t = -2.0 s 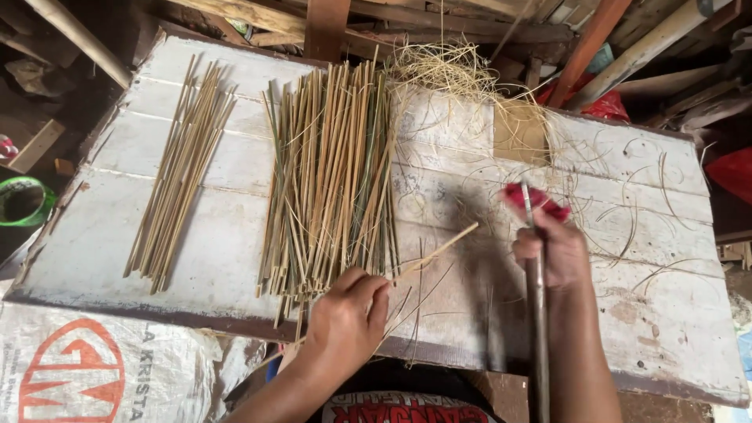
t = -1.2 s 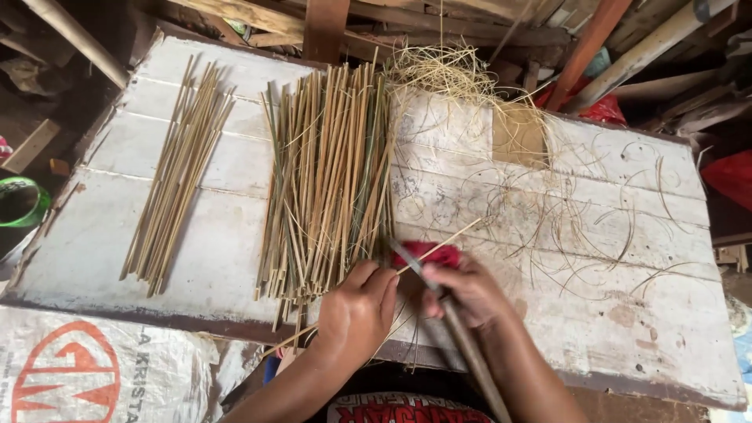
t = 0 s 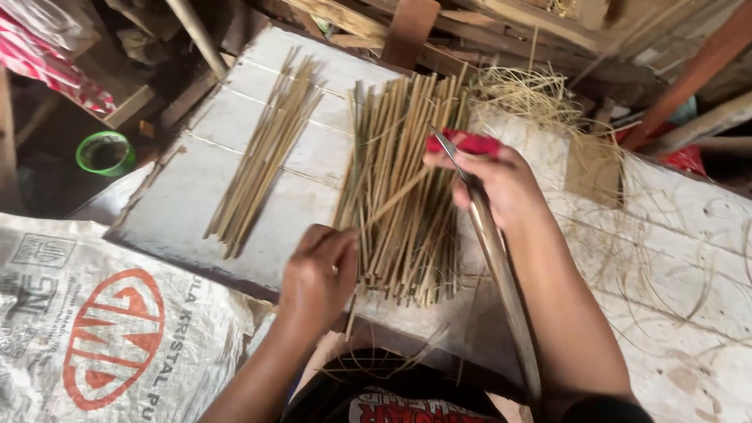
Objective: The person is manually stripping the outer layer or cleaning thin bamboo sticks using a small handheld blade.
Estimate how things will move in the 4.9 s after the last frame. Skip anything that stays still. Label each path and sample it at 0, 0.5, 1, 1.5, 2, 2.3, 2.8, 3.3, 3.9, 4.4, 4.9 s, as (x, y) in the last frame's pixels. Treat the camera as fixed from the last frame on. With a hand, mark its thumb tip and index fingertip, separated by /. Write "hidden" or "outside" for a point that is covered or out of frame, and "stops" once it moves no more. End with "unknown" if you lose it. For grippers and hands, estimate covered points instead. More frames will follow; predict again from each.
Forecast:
long-handled knife: (493, 253) (394, 223) (476, 231) (568, 336) (596, 350) (681, 379) (691, 376) (644, 362) (537, 370) (651, 361) (668, 369)
thin bamboo stick: (370, 221) (276, 153) hidden hidden hidden hidden hidden hidden hidden hidden hidden
thin bamboo stick: hidden hidden hidden hidden (428, 260) (515, 282) hidden hidden (486, 293) (513, 282) (533, 292)
left hand: (355, 244)/(358, 237) (265, 179)/(265, 180) (278, 164)/(258, 147) (367, 200)/(364, 197) (443, 245)/(440, 224) (477, 284)/(499, 283) (474, 98)/(484, 84) (476, 105)/(490, 79) (477, 301)/(488, 291) (457, 322)/(468, 315) (450, 337)/(460, 328)
right hand: (455, 155)/(450, 145) (321, 125)/(321, 125) (423, 123)/(418, 113) (563, 272)/(554, 248) (597, 286)/(590, 260) (713, 320)/(706, 295) (726, 329)/(706, 309) (655, 302)/(652, 275) (505, 303)/(495, 302) (666, 248)/(656, 226) (659, 226)/(641, 224)

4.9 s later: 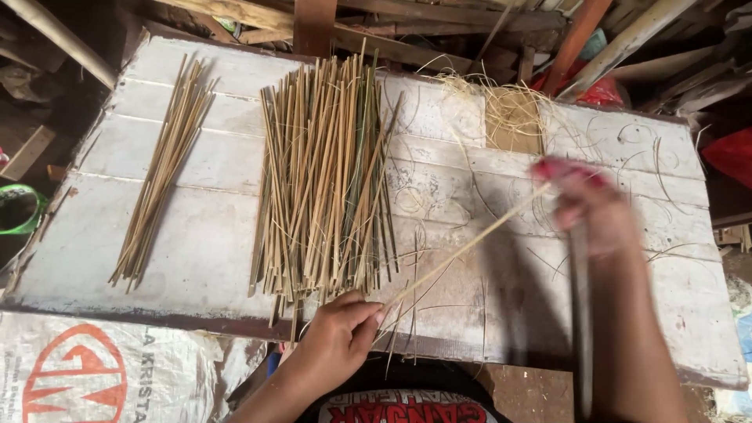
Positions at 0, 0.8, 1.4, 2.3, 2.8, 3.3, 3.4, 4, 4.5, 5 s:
long-handled knife: (580, 300) (533, 313) (580, 279) (455, 330) (447, 339) (523, 312) (456, 341) (566, 292) (563, 302) (514, 313)
thin bamboo stick: (452, 256) (436, 252) (432, 254) (439, 242) (428, 247) (432, 241) (427, 249) (421, 264) (450, 255) (441, 253)
left hand: (380, 320)/(390, 309) (383, 305)/(392, 302) (368, 310)/(381, 293) (387, 304)/(403, 284) (380, 311)/(392, 299) (376, 311)/(389, 306) (381, 306)/(394, 302) (369, 321)/(384, 325) (367, 322)/(381, 331) (377, 319)/(392, 308)
right hand: (549, 166)/(538, 167) (504, 224)/(503, 182) (580, 188)/(566, 147) (418, 286)/(406, 273) (405, 287)/(388, 271) (489, 220)/(482, 183) (412, 285)/(392, 252) (556, 189)/(546, 159) (537, 194)/(513, 184) (475, 228)/(456, 215)

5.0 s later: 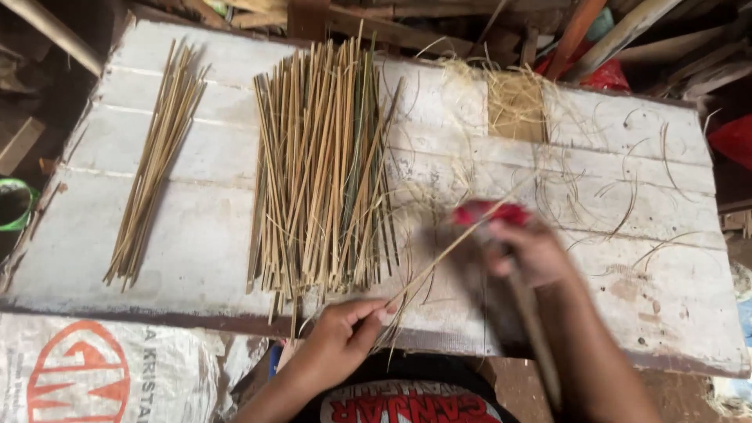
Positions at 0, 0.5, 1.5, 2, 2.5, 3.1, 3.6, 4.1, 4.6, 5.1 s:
long-handled knife: (524, 311) (500, 318) (458, 330) (482, 328) (484, 328) (476, 329) (517, 317) (530, 318) (541, 300) (541, 304)
thin bamboo stick: (449, 250) (433, 257) (444, 239) (444, 242) (445, 241) (441, 239) (452, 244) (442, 244) (440, 252) (441, 256)
left hand: (383, 318)/(398, 306) (386, 309)/(400, 294) (383, 293)/(394, 274) (383, 301)/(392, 291) (384, 302)/(393, 295) (382, 298)/(388, 289) (383, 302)/(389, 299) (377, 302)/(384, 296) (371, 310)/(378, 306) (370, 311)/(376, 309)
right hand: (484, 224)/(464, 211) (451, 247)/(432, 241) (417, 283)/(404, 276) (445, 269)/(430, 225) (447, 259)/(424, 231) (439, 266)/(420, 235) (489, 227)/(480, 188) (494, 226)/(483, 186) (516, 207)/(508, 194) (522, 213)/(519, 213)

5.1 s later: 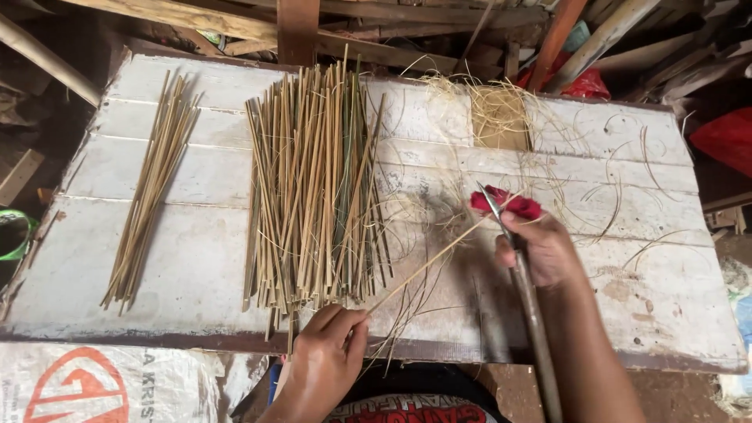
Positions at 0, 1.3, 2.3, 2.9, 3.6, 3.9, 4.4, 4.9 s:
long-handled knife: (529, 305) (460, 341) (500, 320) (506, 314) (507, 311) (532, 313) (487, 332) (555, 288)
thin bamboo stick: (429, 263) (353, 325) (356, 322) (377, 262) (399, 240) (438, 244) (400, 274) (396, 279)
left hand: (361, 322)/(368, 320) (379, 309)/(387, 306) (379, 315)/(383, 313) (387, 211)/(410, 214) (347, 253)/(357, 246) (293, 285)/(314, 262) (396, 283)/(399, 277) (365, 309)/(372, 299)
right hand: (504, 217)/(502, 217) (426, 284)/(403, 257) (483, 249)/(468, 239) (494, 241)/(480, 216) (497, 241)/(484, 220) (529, 241)/(512, 228) (455, 261)/(440, 229) (550, 193)/(527, 167)

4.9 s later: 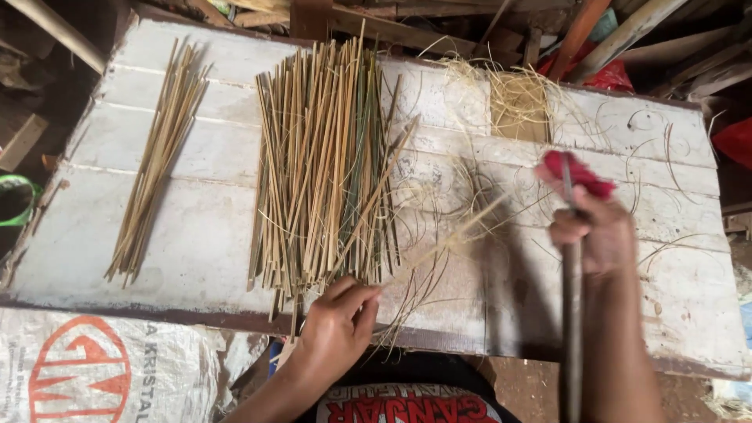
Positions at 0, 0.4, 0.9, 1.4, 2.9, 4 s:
long-handled knife: (571, 288) (543, 308) (552, 300) (533, 304) (503, 312) (533, 291)
thin bamboo stick: (405, 270) (419, 270) (433, 266) (426, 262) (410, 270) (431, 270)
left hand: (373, 298)/(380, 289) (382, 297)/(389, 290) (385, 316)/(388, 321) (382, 311)/(390, 311) (383, 313)/(397, 284) (385, 314)/(400, 303)
right hand: (575, 190)/(550, 161) (510, 215)/(490, 205) (525, 194)/(511, 189) (496, 213)/(472, 193) (467, 256)/(456, 199) (512, 209)/(503, 210)

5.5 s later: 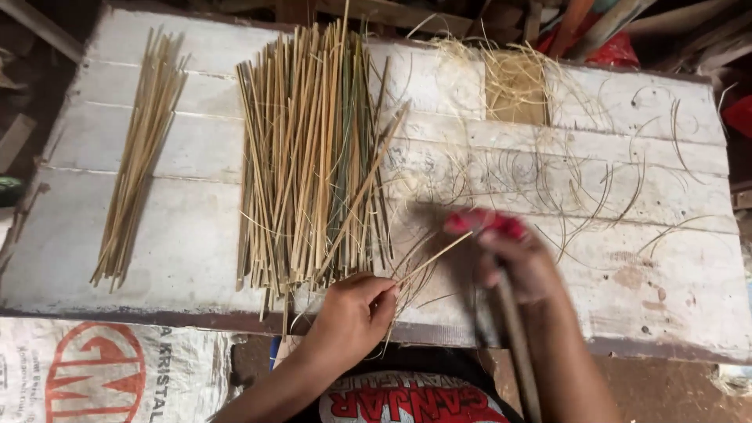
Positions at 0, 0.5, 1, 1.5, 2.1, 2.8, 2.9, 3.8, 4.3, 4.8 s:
long-handled knife: (512, 320) (519, 310) (501, 321) (467, 333) (484, 318) (512, 312) (496, 310) (438, 334) (538, 268) (505, 290)
thin bamboo stick: (382, 291) (379, 291) (368, 301) (351, 311) (337, 314) (329, 257) (347, 252) (449, 219) (408, 248) (399, 200)
left hand: (395, 295)/(402, 292) (399, 289)/(402, 284) (398, 284)/(399, 285) (397, 278)/(406, 279) (387, 284)/(385, 291) (286, 273)/(267, 286) (173, 272)/(144, 253) (367, 297)/(379, 302) (337, 317)/(342, 320) (326, 298)/(331, 290)
right hand: (480, 237)/(463, 226) (501, 230)/(484, 208) (482, 251)/(460, 213) (434, 280)/(419, 249) (462, 251)/(453, 235) (504, 247)/(486, 221) (484, 262)/(465, 227) (395, 277)/(369, 245) (537, 175)/(515, 156) (487, 213)/(484, 164)

